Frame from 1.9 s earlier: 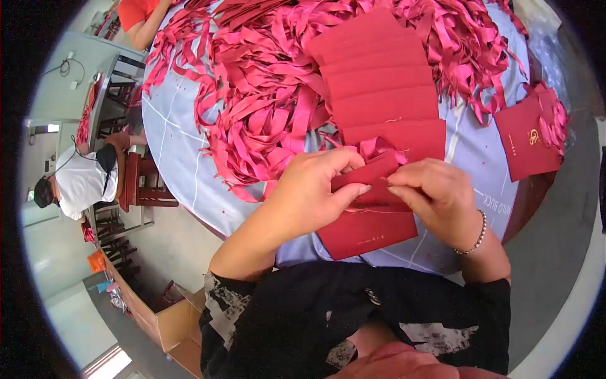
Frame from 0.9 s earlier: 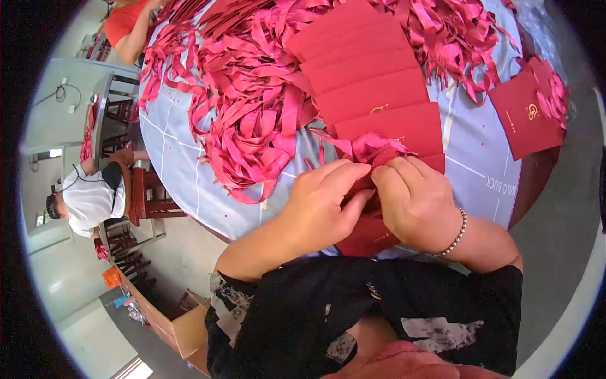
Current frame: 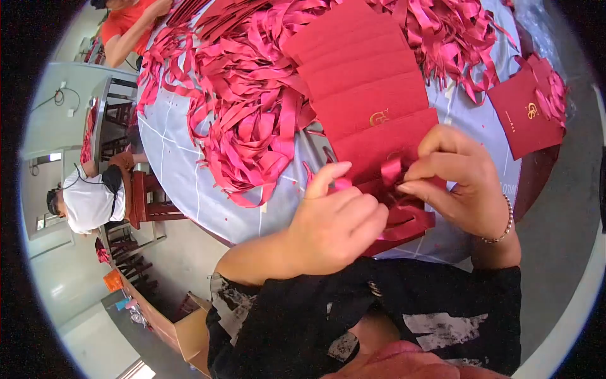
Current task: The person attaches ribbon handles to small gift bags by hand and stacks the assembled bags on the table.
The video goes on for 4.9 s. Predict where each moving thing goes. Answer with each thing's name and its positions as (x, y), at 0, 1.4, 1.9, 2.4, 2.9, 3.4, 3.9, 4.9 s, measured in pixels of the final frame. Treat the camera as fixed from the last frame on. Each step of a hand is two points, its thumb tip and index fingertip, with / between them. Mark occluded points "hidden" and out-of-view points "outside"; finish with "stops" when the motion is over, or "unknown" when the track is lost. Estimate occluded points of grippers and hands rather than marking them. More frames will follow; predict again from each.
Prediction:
red gift bag with gold logo: (398, 226) (405, 239) (412, 234) (404, 234) (519, 112) stops
red gift bag with gold logo: (388, 152) (388, 152) (388, 152) (388, 152) (388, 152) (397, 174) (394, 186) (381, 184)
pink satin ribbon handle: (407, 218) (376, 223) (377, 174) (420, 206) (544, 89) (544, 98) stops
pink satin ribbon handle: hidden hidden hidden hidden hidden (454, 77) (461, 98) (452, 123)
left hand: (369, 231)/(377, 214) (369, 291)/(386, 271) (387, 267)/(386, 256) (376, 237)/(384, 221) (374, 191)/(366, 134) (361, 187)/(372, 139) (365, 191)/(359, 154) (352, 174)/(342, 154)
right hand: (405, 191)/(416, 177) (335, 209)/(344, 211) (354, 154)/(378, 158) (417, 248)/(414, 194) (561, 136)/(578, 132) (456, 90)/(457, 75) (459, 85)/(458, 76) (379, 158)/(375, 147)

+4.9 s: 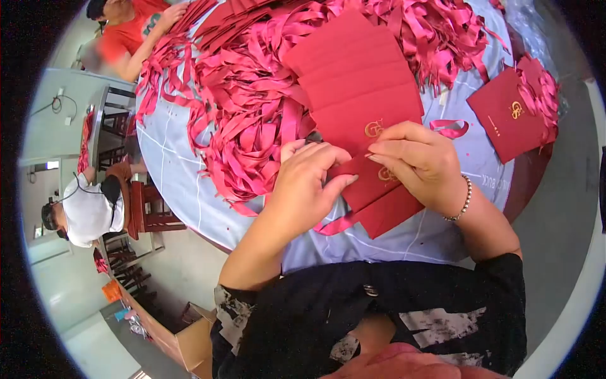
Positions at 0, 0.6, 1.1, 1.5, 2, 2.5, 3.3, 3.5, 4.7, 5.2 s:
red gift bag with gold logo: (381, 189) (375, 186) (373, 191) (377, 191) (392, 197) (393, 203) (399, 217) (398, 218) (373, 194) (374, 204)
pink satin ribbon handle: (447, 129) (442, 133) (451, 135) (456, 149) hidden hidden hidden hidden (398, 173) (432, 183)
left hand: (352, 181)/(342, 162) (346, 177)/(342, 157) (348, 180)/(348, 163) (347, 181)/(348, 163) (361, 195)/(366, 181) (361, 198)/(360, 182) (375, 231)/(365, 229) (376, 223)/(366, 223) (339, 159)/(319, 158) (351, 186)/(324, 177)
right hand: (378, 164)/(374, 154) (363, 169)/(369, 164) (363, 171)/(370, 169) (363, 180)/(364, 169) (375, 182)/(382, 177) (374, 186)/(384, 176) (395, 187)/(391, 185) (384, 192)/(381, 187) (454, 184)/(460, 181) (483, 185)/(491, 163)

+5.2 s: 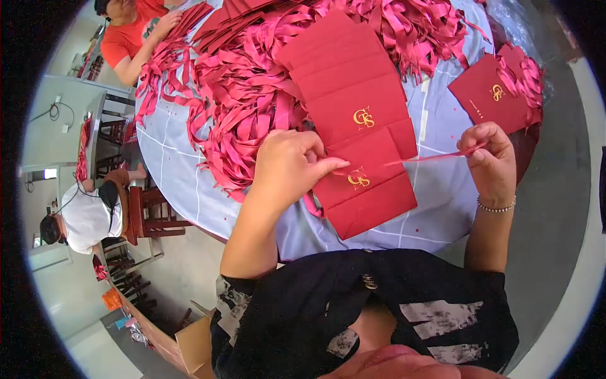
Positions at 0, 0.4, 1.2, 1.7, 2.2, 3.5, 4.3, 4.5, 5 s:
red gift bag with gold logo: (365, 186) (368, 191) (364, 198) (360, 199) (361, 197) (372, 208) (397, 235) (400, 229) (399, 227)
pink satin ribbon handle: (417, 159) (397, 198) (378, 202) (361, 208) (364, 209) (377, 188) (374, 186) (360, 167) (402, 151)
left hand: (340, 166)/(315, 159) (357, 172)/(350, 146) (354, 173)/(346, 158) (351, 175)/(344, 161) (353, 173)/(346, 160) (355, 201)/(357, 190) (359, 266)/(373, 248) (359, 261)/(374, 242) (373, 240)/(378, 231)
right hand: (466, 157)/(472, 136) (439, 149)/(428, 133) (375, 169)/(376, 165) (369, 170)/(371, 171) (371, 167)/(373, 165) (380, 174)/(386, 167) (343, 166)/(346, 183) (334, 142)/(333, 162) (385, 98)/(372, 108)

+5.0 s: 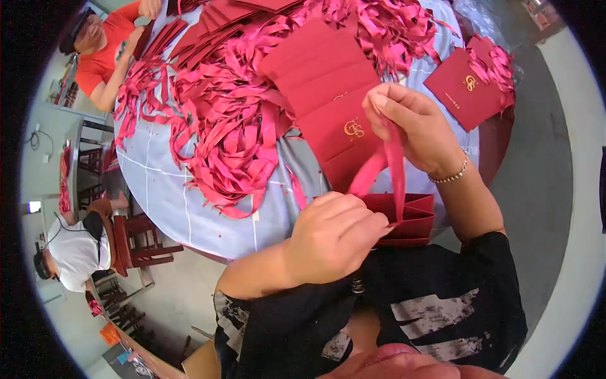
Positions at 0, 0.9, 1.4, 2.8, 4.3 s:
red gift bag with gold logo: (396, 220) (372, 175) (374, 176) (367, 170) (366, 177)
pink satin ribbon handle: (390, 147) (349, 128) (349, 128) hidden (358, 123)
pink satin ribbon handle: hidden hidden (403, 74) (392, 101) (396, 91)
left hand: (377, 233)/(382, 223) (327, 345)/(338, 353) (351, 192)/(340, 168) (336, 151)/(337, 136) (342, 164)/(344, 144)
right hand: (374, 97)/(362, 107) (409, 92)/(411, 83) (405, 81)/(409, 82) (356, 153)/(357, 146) (366, 151)/(371, 143)

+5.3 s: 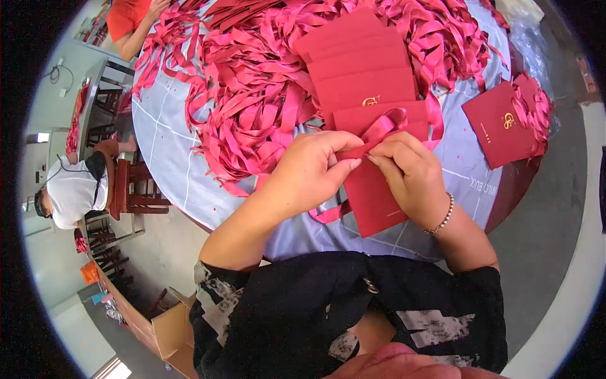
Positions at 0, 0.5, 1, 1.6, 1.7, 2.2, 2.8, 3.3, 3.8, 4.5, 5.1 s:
red gift bag with gold logo: (377, 191) (381, 190) (384, 191) (388, 196) (386, 193) (396, 191) (402, 197) (408, 203) (382, 198) (381, 202) (378, 205)
pink satin ribbon handle: (386, 123) (392, 124) (395, 126) (397, 124) (397, 124) (403, 122) (404, 132) (407, 152) (388, 134) (395, 140) (377, 137)
pink satin ribbon handle: (435, 118) (441, 121) (444, 124) (447, 122) (450, 127) (451, 122) (446, 120) (395, 139) (385, 178) (435, 195) (394, 201)
left hand: (354, 163)/(360, 146) (364, 170)/(371, 154) (363, 170)/(374, 156) (360, 169)/(366, 150) (362, 166)/(368, 149) (370, 174)/(382, 154) (370, 182)/(379, 176) (377, 188)/(379, 180) (361, 156)/(347, 156) (381, 163)/(386, 152) (374, 171)/(368, 160)
right hand: (375, 159)/(375, 154) (383, 169)/(382, 166) (386, 172)/(389, 170) (381, 164)/(385, 162) (379, 169)/(380, 166) (396, 164)/(404, 152) (397, 164)/(404, 161) (404, 99)/(405, 102) (405, 193)/(410, 189) (466, 208)/(475, 199) (414, 183)/(411, 160)

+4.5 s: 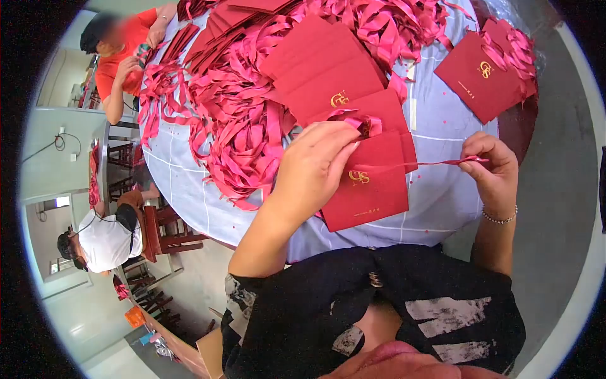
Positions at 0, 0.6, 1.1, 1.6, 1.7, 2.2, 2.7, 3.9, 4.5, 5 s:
red gift bag with gold logo: (364, 183) (365, 187) (342, 182) (340, 174) (341, 173) (346, 176) (349, 181) (365, 188) (381, 201) (374, 185)
pink satin ribbon handle: (360, 123) (347, 126) (317, 121) (312, 118) (313, 117) (318, 121) (320, 124) (326, 131) (342, 157) (363, 111)
pink satin ribbon handle: (421, 164) (379, 179) (353, 163) (343, 157) (344, 156) (346, 165) (351, 170) (380, 172) (379, 135) (362, 167)
left hand: (354, 147)/(354, 136) (353, 157)/(346, 149) (329, 150)/(322, 145) (321, 143)/(316, 138) (323, 145)/(317, 138) (331, 152)/(328, 145) (338, 158)/(336, 149) (347, 185)/(351, 169) (355, 204)/(367, 194) (343, 157)/(346, 152)
right hand: (457, 169)/(463, 156) (392, 158)/(385, 137) (350, 141)/(340, 132) (345, 140)/(347, 135) (347, 140)/(347, 135) (351, 145)/(353, 142) (357, 147)/(359, 142) (364, 150)/(371, 142) (363, 75)/(366, 88) (395, 162)/(423, 167)

